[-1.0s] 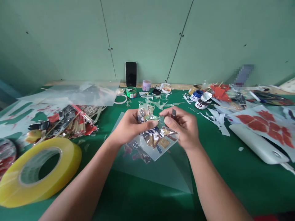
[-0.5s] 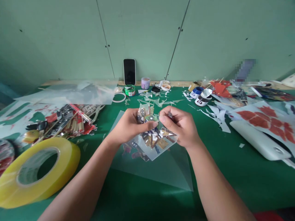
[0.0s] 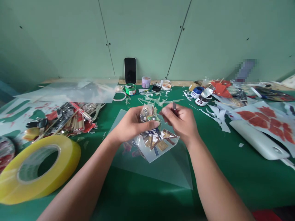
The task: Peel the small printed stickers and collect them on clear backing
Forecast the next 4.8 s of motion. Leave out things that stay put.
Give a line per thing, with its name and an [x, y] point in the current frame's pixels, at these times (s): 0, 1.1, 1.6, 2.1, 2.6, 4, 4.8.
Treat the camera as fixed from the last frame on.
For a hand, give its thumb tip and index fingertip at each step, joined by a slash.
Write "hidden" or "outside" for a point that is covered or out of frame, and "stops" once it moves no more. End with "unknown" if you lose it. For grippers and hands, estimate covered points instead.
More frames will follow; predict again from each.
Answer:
shiny printed sticker sheet on clear backing: [156, 135] [152, 136] [151, 139] [152, 136] [152, 137] stops
small dark tweezers: [174, 107] [173, 117] [164, 118] [164, 117] [170, 122] stops
left hand: [162, 126]/[154, 120] [162, 121]/[151, 123] [161, 123]/[152, 123] [160, 120]/[151, 122] [158, 120]/[144, 126] [157, 117]/[146, 126] [156, 120]/[146, 127]
right hand: [161, 107]/[163, 116] [175, 110]/[167, 116] [168, 111]/[166, 120] [163, 116]/[161, 123] [161, 118]/[157, 125] [161, 116]/[155, 123] [158, 119]/[164, 131]

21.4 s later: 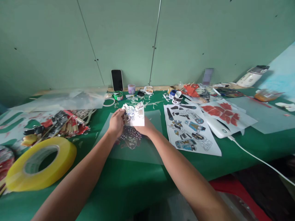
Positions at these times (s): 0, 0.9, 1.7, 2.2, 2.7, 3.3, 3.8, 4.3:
left hand: [126, 109]/[123, 114] [124, 109]/[120, 114] [122, 108]/[119, 113] stops

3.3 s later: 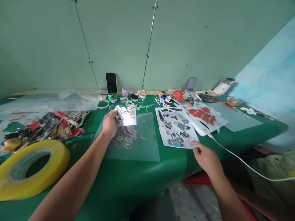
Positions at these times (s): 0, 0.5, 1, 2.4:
right hand: [197, 147]/[191, 144] [189, 126]/[186, 121] [187, 128]/[185, 124] [170, 149]/[167, 146]

